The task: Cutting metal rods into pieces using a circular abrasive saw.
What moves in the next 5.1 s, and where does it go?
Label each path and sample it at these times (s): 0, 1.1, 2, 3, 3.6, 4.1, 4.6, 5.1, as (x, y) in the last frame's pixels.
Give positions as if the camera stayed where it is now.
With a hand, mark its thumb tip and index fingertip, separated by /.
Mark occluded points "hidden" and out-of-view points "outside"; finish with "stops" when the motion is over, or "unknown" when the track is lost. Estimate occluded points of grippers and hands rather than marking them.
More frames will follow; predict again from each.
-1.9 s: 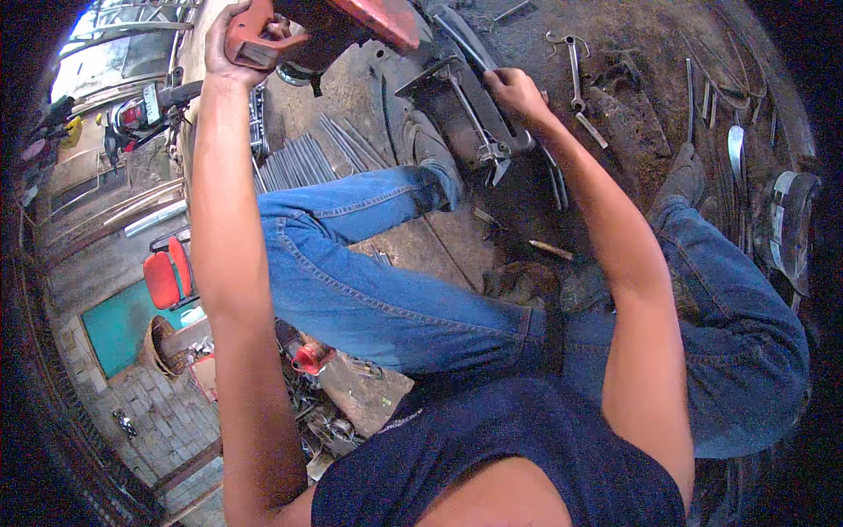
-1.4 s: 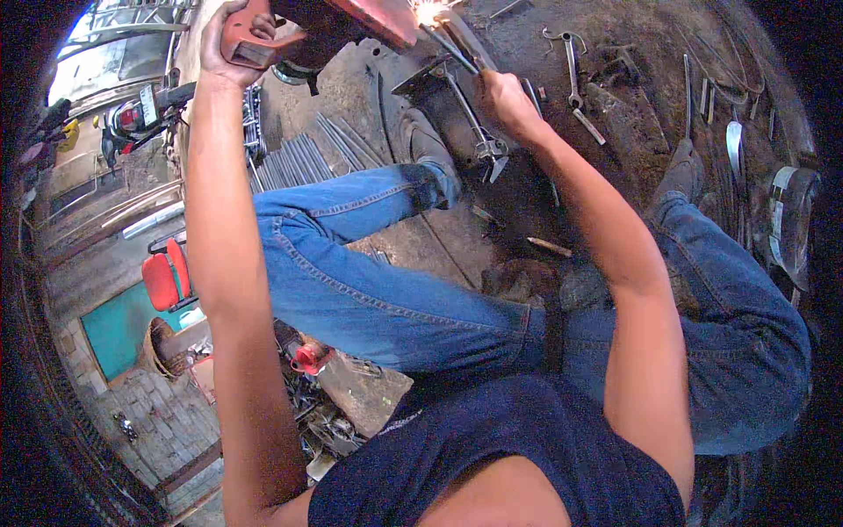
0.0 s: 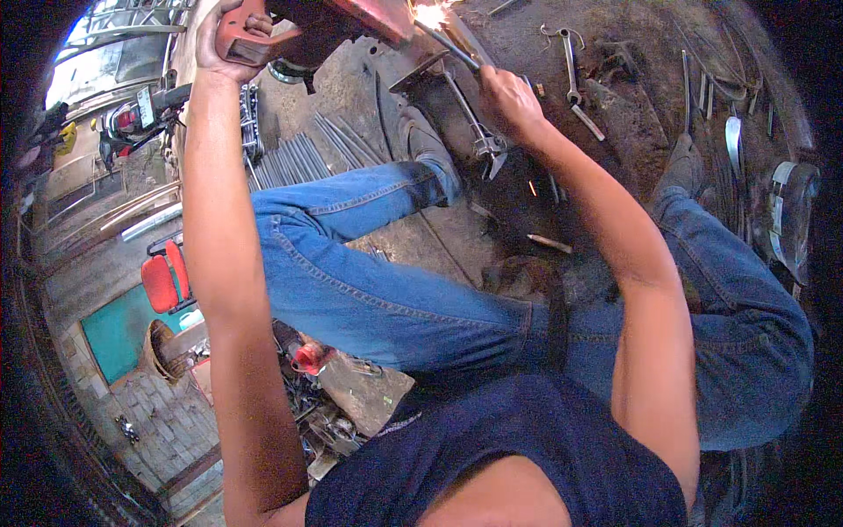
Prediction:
right hand: (492, 88)/(488, 75) (480, 89)/(484, 83) (479, 70)/(480, 79) (478, 82)/(483, 85) (482, 88)/(486, 85) (486, 90)/(489, 84) (475, 92)/(480, 86) (461, 74)/(456, 76)

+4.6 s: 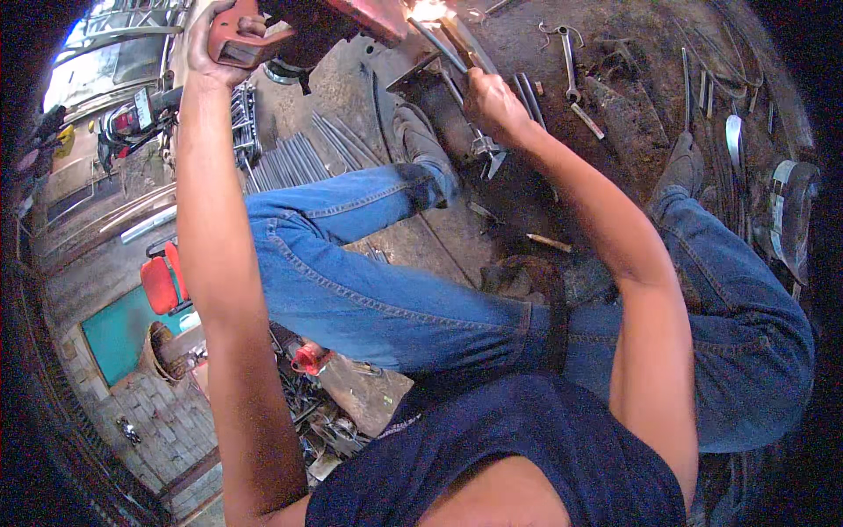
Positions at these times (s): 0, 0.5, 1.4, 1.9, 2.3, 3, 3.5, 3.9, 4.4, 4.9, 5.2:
right hand: (473, 92)/(477, 85) (459, 74)/(454, 75) (470, 65)/(472, 79) (473, 70)/(478, 78) (480, 87)/(482, 79) (473, 92)/(475, 87) (457, 70)/(466, 81) (460, 64)/(465, 81) stops

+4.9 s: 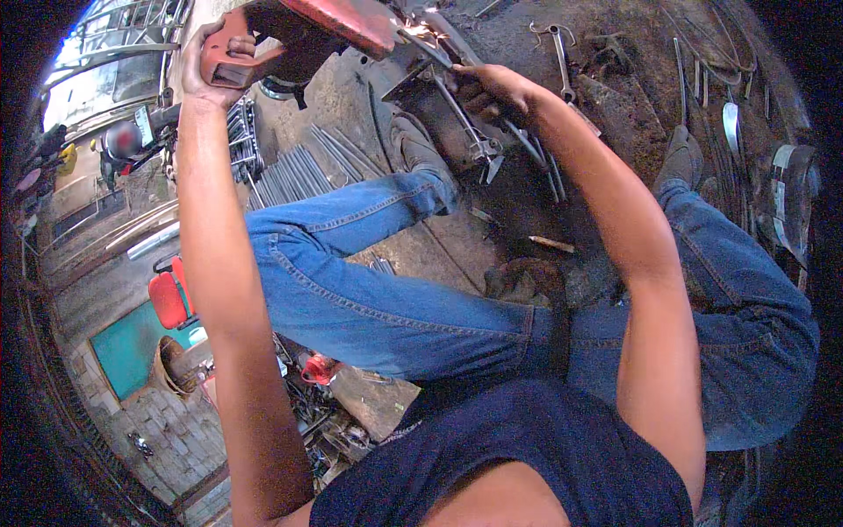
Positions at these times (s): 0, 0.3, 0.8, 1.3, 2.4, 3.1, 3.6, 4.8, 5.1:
right hand: (451, 67)/(453, 87) (451, 70)/(453, 90) (470, 86)/(472, 81) (479, 90)/(474, 74) (485, 85)/(472, 66) (487, 92)/(473, 71) (478, 89)/(469, 73) (463, 65)/(473, 74) (461, 66)/(472, 77)

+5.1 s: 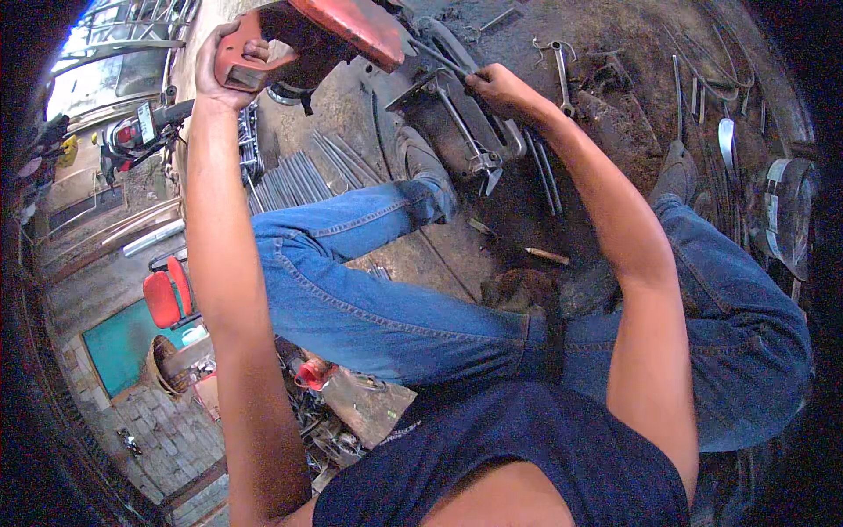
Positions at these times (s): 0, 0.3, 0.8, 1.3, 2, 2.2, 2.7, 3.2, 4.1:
metal rod: (462, 74) (462, 74) (461, 74) (474, 73) hidden hidden (518, 69) (481, 68) (464, 75)
left hand: (237, 24)/(253, 23) (237, 24)/(254, 24) (236, 25)/(254, 23) (237, 24)/(254, 23) (251, 12)/(273, 16) (255, 12)/(278, 17) (240, 27)/(263, 18) (237, 30)/(260, 19) (238, 27)/(259, 27)
right hand: (465, 80)/(475, 90) (464, 79)/(478, 93) (464, 81)/(473, 91) (470, 77)/(471, 68) unknown

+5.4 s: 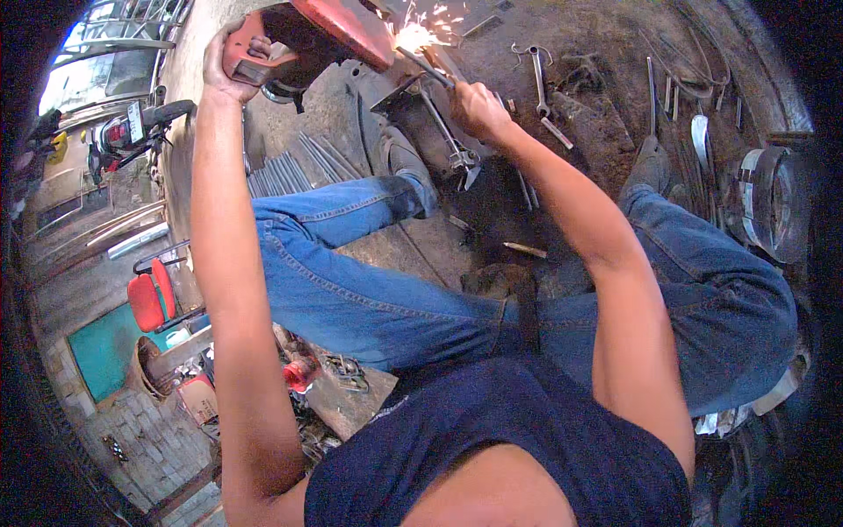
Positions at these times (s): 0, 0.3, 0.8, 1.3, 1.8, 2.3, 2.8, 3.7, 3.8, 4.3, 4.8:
right hand: (458, 95)/(462, 97) (456, 98)/(461, 100) (449, 105)/(455, 104) (454, 79)/(448, 88) (453, 82)/(459, 97) (450, 82)/(461, 94) (445, 81)/(456, 95) (448, 101)/(453, 103) stops

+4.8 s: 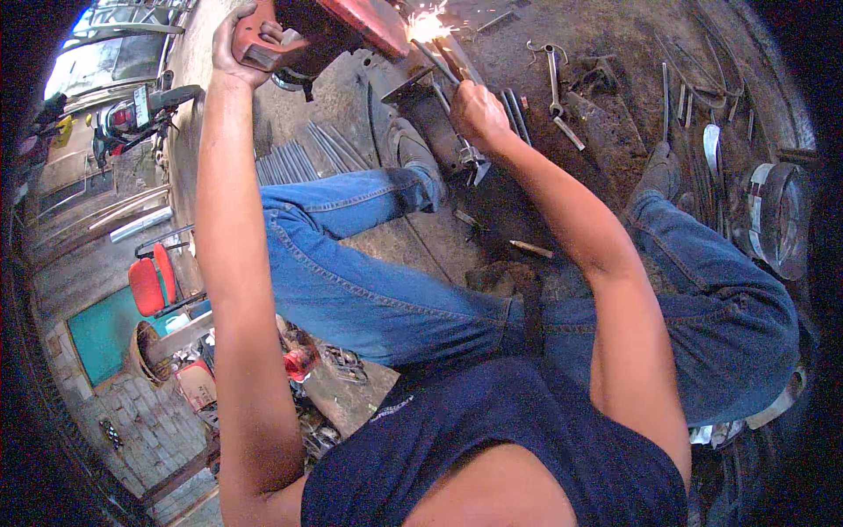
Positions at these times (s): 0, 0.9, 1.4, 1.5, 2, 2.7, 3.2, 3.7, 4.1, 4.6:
right hand: (463, 96)/(468, 100) (461, 97)/(468, 99) (464, 97)/(470, 100) (463, 98)/(470, 102) (463, 98)/(471, 102) (461, 80)/(460, 91) (460, 80)/(467, 90) (452, 78)/(465, 92) (456, 90)/(465, 92) (462, 96)/(469, 95)

